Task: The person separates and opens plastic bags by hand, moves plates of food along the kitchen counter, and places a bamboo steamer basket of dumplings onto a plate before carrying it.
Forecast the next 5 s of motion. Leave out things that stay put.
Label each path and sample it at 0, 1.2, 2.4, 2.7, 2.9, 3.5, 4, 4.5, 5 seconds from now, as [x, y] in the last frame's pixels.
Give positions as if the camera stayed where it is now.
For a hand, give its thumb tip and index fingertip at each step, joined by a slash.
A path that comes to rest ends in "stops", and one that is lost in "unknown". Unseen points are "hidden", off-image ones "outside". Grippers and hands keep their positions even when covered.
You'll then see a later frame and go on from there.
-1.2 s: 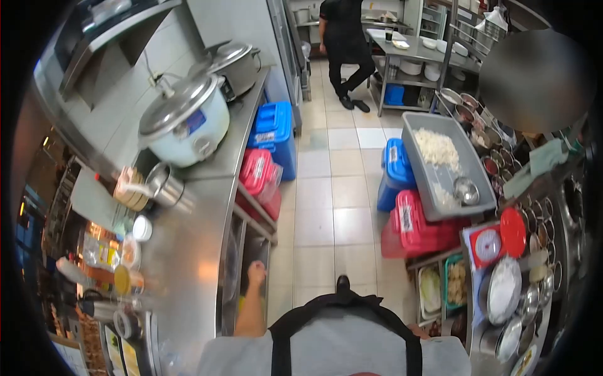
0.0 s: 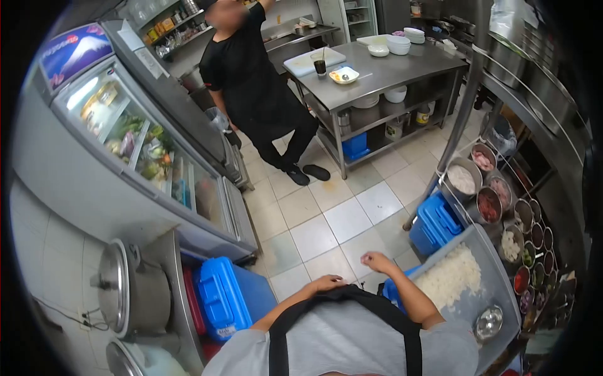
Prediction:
round white plate: [414, 31] [414, 31] [414, 31] [415, 35] [423, 33] [440, 53] [446, 55] [432, 51] [411, 70]
bamboo steamer basket of dumplings: hidden hidden hidden hidden [472, 45] [472, 45] [445, 53] [432, 49] [417, 53]
left hand: [342, 281]/[340, 279] [352, 158]/[349, 162] unknown
right hand: [363, 262]/[362, 261] [417, 145]/[417, 147] [424, 34]/[423, 37] [423, 37]/[424, 39] [429, 35]/[430, 36] [449, 57]/[450, 57] [454, 59]/[456, 61] [442, 51]/[439, 50] [414, 65]/[408, 65]

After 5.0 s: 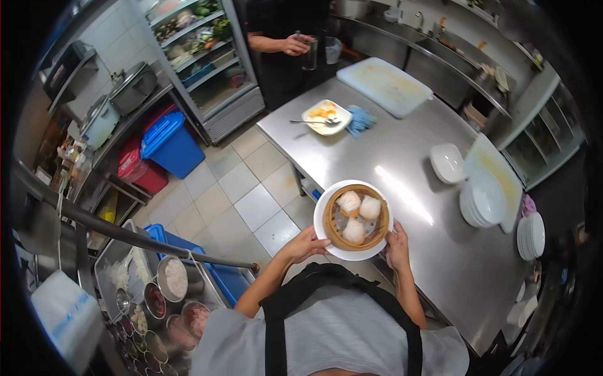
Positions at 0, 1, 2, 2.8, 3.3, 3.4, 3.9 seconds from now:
round white plate: [353, 221] [160, 134] [97, 161] [73, 206] [62, 254] [59, 256] [52, 253]
bamboo steamer basket of dumplings: [355, 217] [134, 115] [89, 150] [52, 205] [52, 249] [52, 253] [47, 251]
left hand: [330, 242]/[335, 227] [156, 153]/[156, 149] [100, 176]/[102, 173] [78, 248]/[80, 247] [63, 264]/[66, 265] [59, 261]/[62, 262] [53, 258]/[55, 259]
right hand: [387, 231]/[387, 218] [175, 123]/[175, 122] [103, 155]/[104, 153] [71, 195]/[71, 196] [62, 244]/[63, 245] [61, 248]/[62, 249] [53, 243]/[55, 246]

